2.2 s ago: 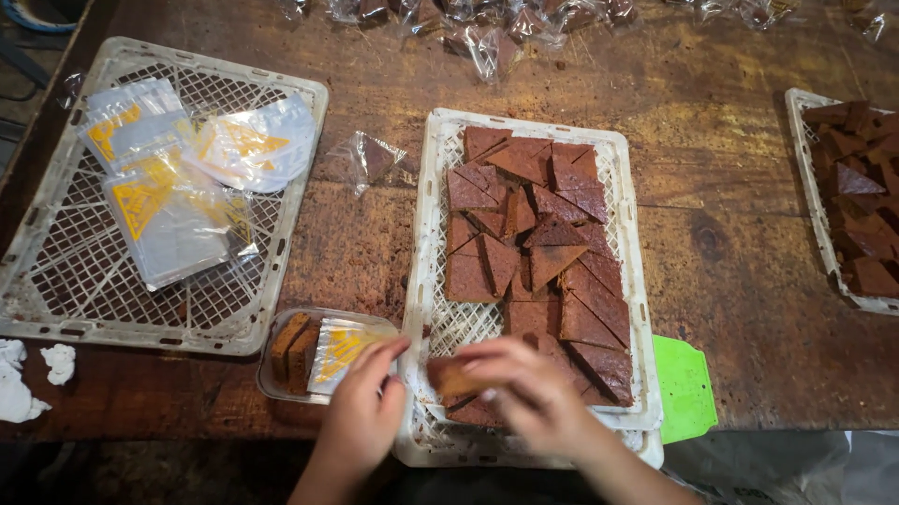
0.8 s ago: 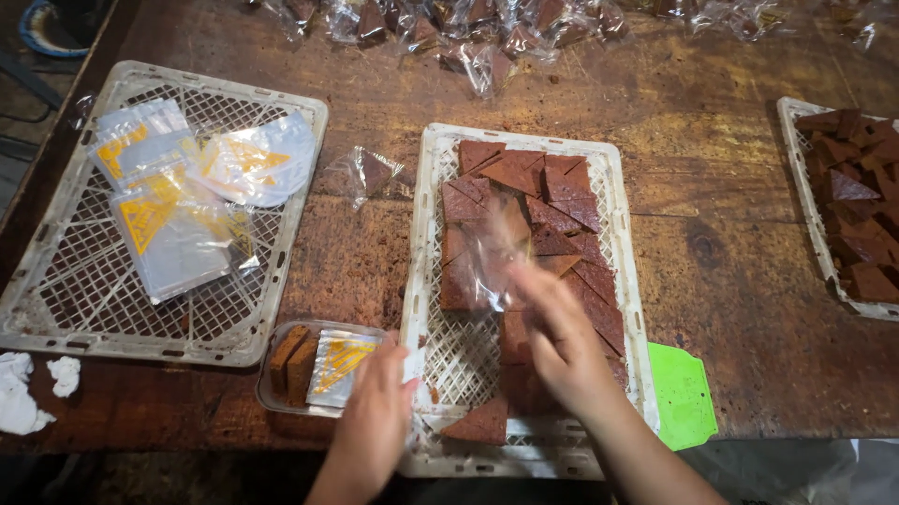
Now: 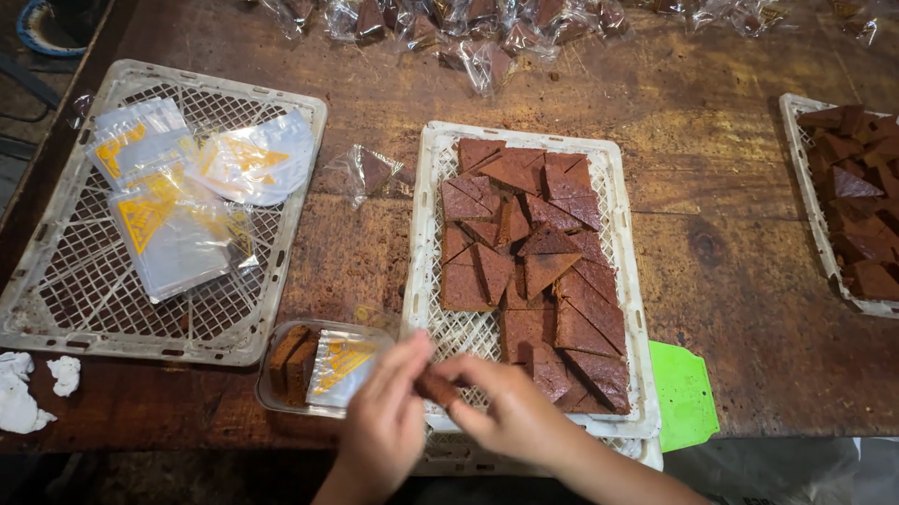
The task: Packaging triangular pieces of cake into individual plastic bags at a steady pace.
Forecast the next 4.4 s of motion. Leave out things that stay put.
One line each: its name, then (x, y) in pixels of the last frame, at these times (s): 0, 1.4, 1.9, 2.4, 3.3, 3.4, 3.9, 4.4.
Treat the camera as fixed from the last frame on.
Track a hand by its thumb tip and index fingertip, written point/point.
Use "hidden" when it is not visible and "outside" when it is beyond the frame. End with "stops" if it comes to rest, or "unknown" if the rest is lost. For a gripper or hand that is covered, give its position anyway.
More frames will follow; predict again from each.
triangular cake piece: (548, 372) (440, 356) hidden hidden hidden hidden hidden hidden
triangular cake piece: (546, 241) (546, 241) (544, 237) (442, 371) hidden hidden hidden hidden
triangular cake piece: (601, 377) (601, 377) (601, 377) (601, 377) (628, 367) (598, 333) hidden hidden
clear bag with yellow print: (346, 368) (433, 350) hidden hidden hidden hidden hidden hidden
clear bag with yellow print: hidden hidden hidden hidden (346, 369) (348, 367) (452, 375) hidden
left hand: (401, 385)/(426, 347) (465, 439)/(501, 399) (395, 404)/(383, 412) (411, 380)/(424, 327) (383, 412)/(370, 420) (374, 393)/(381, 389) (447, 419)/(475, 388) (377, 407)/(376, 420)
right hand: (444, 401)/(432, 378) (486, 366)/(469, 350) (542, 245)/(552, 235) (457, 392)/(448, 375) (623, 365)/(628, 345) (607, 356)/(612, 326) (480, 388)/(435, 369) (533, 304)/(538, 279)

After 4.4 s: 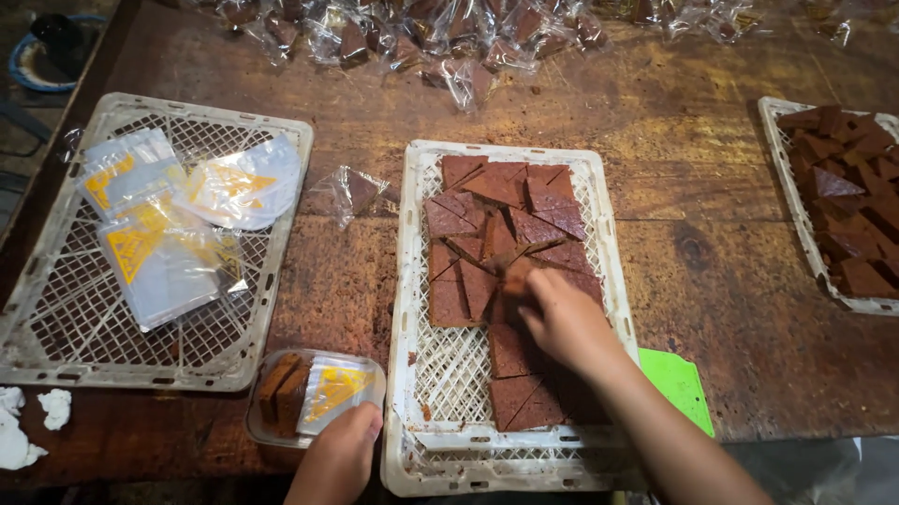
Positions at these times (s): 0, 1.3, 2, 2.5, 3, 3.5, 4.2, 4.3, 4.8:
triangular cake piece: (520, 279) (422, 362) hidden hidden hidden hidden hidden hidden hidden
triangular cake piece: (476, 288) (476, 288) (434, 327) (472, 322) (391, 394) (407, 390) (402, 382) (400, 408) hidden
clear bag with yellow print: (337, 394) (427, 374) hidden hidden hidden hidden hidden hidden hidden
clear bag with yellow print: hidden (330, 402) (336, 391) (387, 387) (365, 363) (362, 373) (385, 372) (408, 404) hidden
left hand: (372, 425)/(371, 439) (452, 463)/(478, 419) (365, 412)/(359, 415) (397, 410)/(393, 407) (377, 412)/(388, 356) (363, 415)/(378, 355) (460, 418)/(476, 413) (467, 449)/(491, 450) (372, 438)/(380, 437)
right hand: (522, 316)/(525, 290) (439, 394)/(458, 359) (445, 346)/(439, 317) (497, 339)/(494, 319) (438, 406)/(395, 407) (451, 402)/(422, 395) (434, 379)/(433, 374) (432, 386)/(435, 381) (491, 254)/(469, 228)

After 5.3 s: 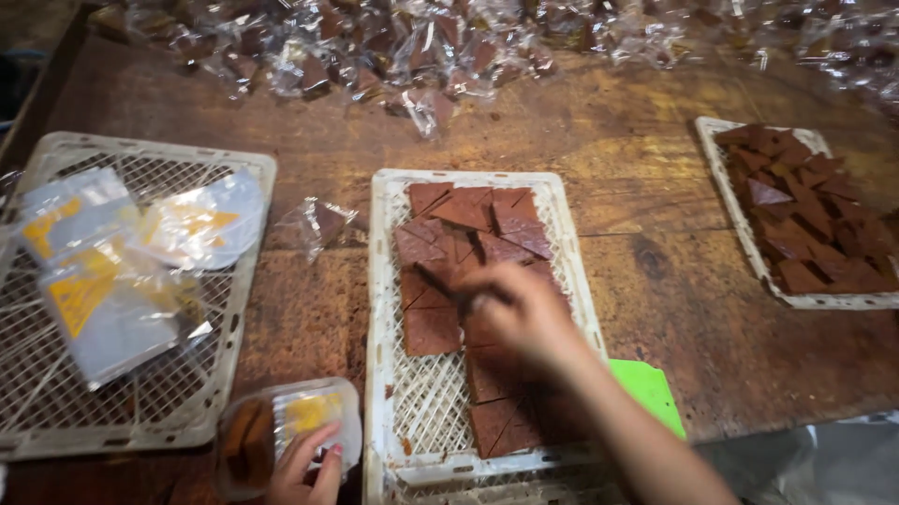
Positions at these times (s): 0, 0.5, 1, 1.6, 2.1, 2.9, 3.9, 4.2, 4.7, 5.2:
triangular cake piece: (447, 285) (434, 384) hidden hidden hidden hidden hidden hidden hidden hidden
triangular cake piece: hidden hidden hidden hidden hidden hidden (443, 335) (429, 357) (389, 395) hidden
clear bag with yellow print: (312, 418) (431, 415) hidden hidden hidden hidden hidden hidden hidden hidden
clear bag with yellow print: hidden (307, 433) (311, 427) (425, 427) hidden hidden hidden hidden hidden hidden
clear bag with yellow print: hidden hidden hidden (307, 435) (310, 429) (418, 386) hidden hidden hidden hidden
clear bag with yellow print: hidden hidden hidden hidden hidden (305, 438) (303, 411) (302, 411) (390, 400) hidden
left hand: (332, 449)/(338, 428) (395, 462)/(421, 430) (336, 458)/(356, 446) (396, 444)/(412, 416) (341, 443)/(352, 438) (413, 461)/(446, 421) (339, 439)/(338, 416) (348, 419)/(349, 410) (402, 464)/(437, 424) (337, 429)/(345, 414)
right hand: (486, 306)/(462, 284) (455, 383)/(403, 381) (441, 329)/(438, 304) (439, 383)/(406, 379) (405, 295)/(429, 281) (439, 393)/(411, 371) (456, 350)/(442, 323) (435, 376)/(430, 347) (411, 402)/(411, 379) (443, 394)/(440, 384)

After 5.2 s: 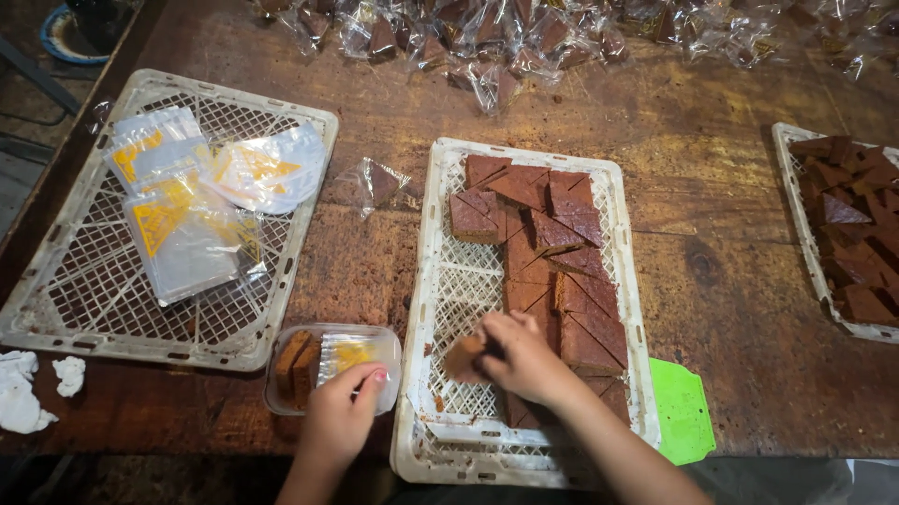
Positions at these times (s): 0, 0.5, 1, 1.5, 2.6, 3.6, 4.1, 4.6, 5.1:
triangular cake piece: (466, 356) (421, 355) hidden hidden hidden hidden hidden hidden hidden
triangular cake piece: hidden hidden (470, 366) (446, 378) hidden hidden hidden hidden hidden
triangular cake piece: hidden hidden hidden hidden (454, 342) (419, 388) (412, 379) stops
clear bag with yellow print: (348, 358) (403, 345) hidden hidden hidden hidden hidden hidden hidden
clear bag with yellow print: hidden hidden hidden hidden (352, 361) (362, 355) (390, 341) stops
left hand: (377, 378)/(384, 366) (417, 392)/(443, 350) (398, 388)/(388, 375) (403, 394)/(431, 355) (371, 389)/(387, 363) (392, 387)/(421, 343) (381, 383)/(415, 330) (376, 378)/(410, 334) (395, 388)/(436, 343)
right hand: (481, 363)/(480, 352) (437, 377)/(445, 371) (489, 375)/(466, 315) (434, 393)/(434, 375) (469, 345)/(465, 338) (445, 403)/(444, 404) (454, 397)/(443, 398) (456, 398)/(460, 401) (457, 398)/(426, 391)

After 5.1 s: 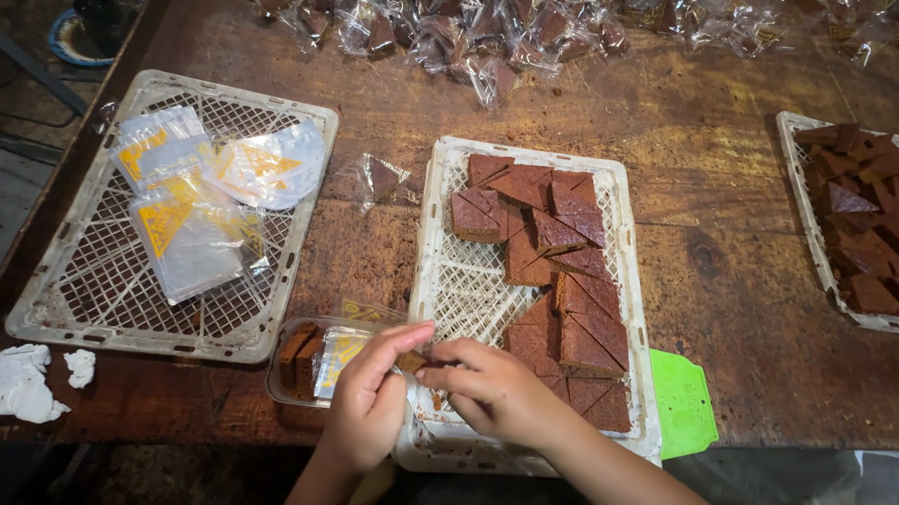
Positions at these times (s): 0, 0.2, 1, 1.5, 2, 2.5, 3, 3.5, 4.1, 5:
small clear plastic tub: (332, 362) (332, 362) (333, 359) (337, 339) stops
triangular cake piece: hidden hidden hidden (518, 312) (444, 342) hidden hidden hidden hidden hidden
triangular cake piece: hidden hidden hidden hidden hidden hidden (471, 353) (480, 357) (467, 374) hidden
clear bag with yellow print: (382, 325) (403, 341) hidden hidden hidden hidden hidden hidden hidden hidden
clear bag with yellow print: hidden hidden hidden hidden hidden hidden hidden hidden (352, 346) (372, 345)
left hand: (391, 376)/(431, 331) (387, 371)/(421, 324) (372, 384)/(377, 365) (387, 355)/(376, 365) (399, 367)/(417, 328) (380, 364)/(384, 371) (381, 350)/(386, 342) (388, 356)/(387, 354) (437, 385)/(458, 334) (387, 359)/(408, 330)
right hand: (452, 385)/(421, 379) (456, 369)/(438, 367) (548, 307)/(510, 284) (521, 318)/(524, 309) (494, 355)/(458, 341) (529, 305)/(529, 264) (494, 326)/(492, 317) (477, 360)/(473, 359) (458, 375)/(478, 372) (503, 357)/(477, 340)

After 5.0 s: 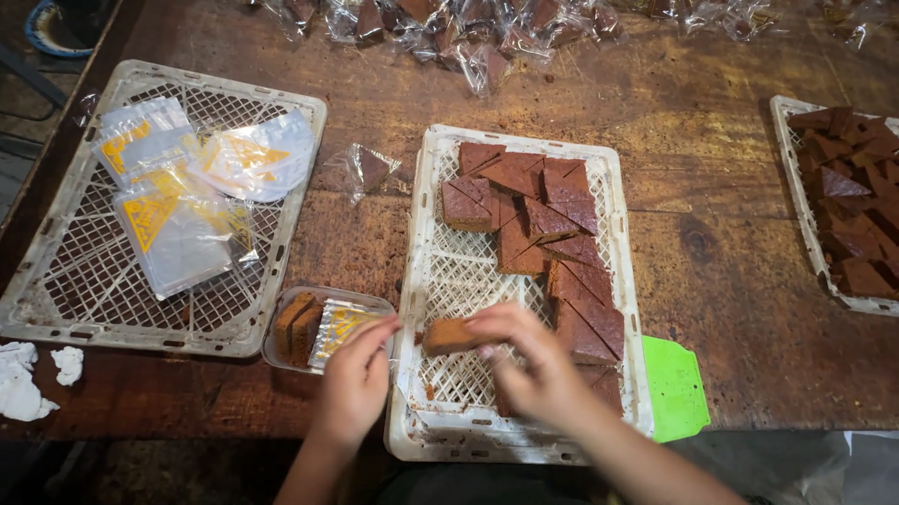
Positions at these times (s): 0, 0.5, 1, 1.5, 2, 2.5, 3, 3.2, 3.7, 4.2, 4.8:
triangular cake piece: (455, 335) (535, 222) hidden hidden hidden hidden hidden hidden hidden hidden hidden
triangular cake piece: hidden hidden (584, 300) (523, 281) (455, 313) hidden hidden hidden hidden hidden hidden
triangular cake piece: hidden hidden (565, 307) (478, 271) (474, 255) (474, 255) (474, 255) (474, 255) (459, 247) (525, 354) hidden
triangular cake piece: hidden hidden hidden (507, 303) (507, 303) (497, 300) (441, 309) (499, 311) hidden hidden hidden
triangular cake piece: hidden hidden hidden hidden (584, 325) (584, 325) (584, 325) hidden hidden hidden (502, 338)
clear bag with yellow print: (362, 337) (534, 228) hidden hidden hidden hidden hidden hidden hidden hidden hidden
clear bag with yellow print: hidden hidden (350, 332) (345, 328) (452, 321) hidden hidden hidden hidden hidden hidden
clear bag with yellow print: hidden hidden hidden hidden (350, 336) (350, 327) (446, 312) (497, 317) hidden hidden hidden
clear bag with yellow print: hidden hidden hidden hidden hidden hidden (344, 336) (344, 336) (347, 324) (518, 348) hidden
left hand: (379, 351)/(400, 321) (412, 357)/(406, 333) (381, 358)/(392, 354) (385, 356)/(390, 340) (475, 395)/(509, 374) (369, 351)/(373, 348) (452, 394)/(492, 364) (412, 343)/(405, 326) (379, 350)/(393, 330) (415, 352)/(428, 338) (407, 365)/(426, 332)
right hand: (494, 346)/(467, 330) (568, 326)/(548, 274) (592, 333)/(585, 297) (519, 308)/(523, 276) (471, 357)/(493, 334) (483, 330)/(502, 300) (460, 341)/(471, 314) (516, 305)/(489, 303) (472, 259)/(464, 241) (559, 351)/(506, 338) (510, 358)/(510, 315)

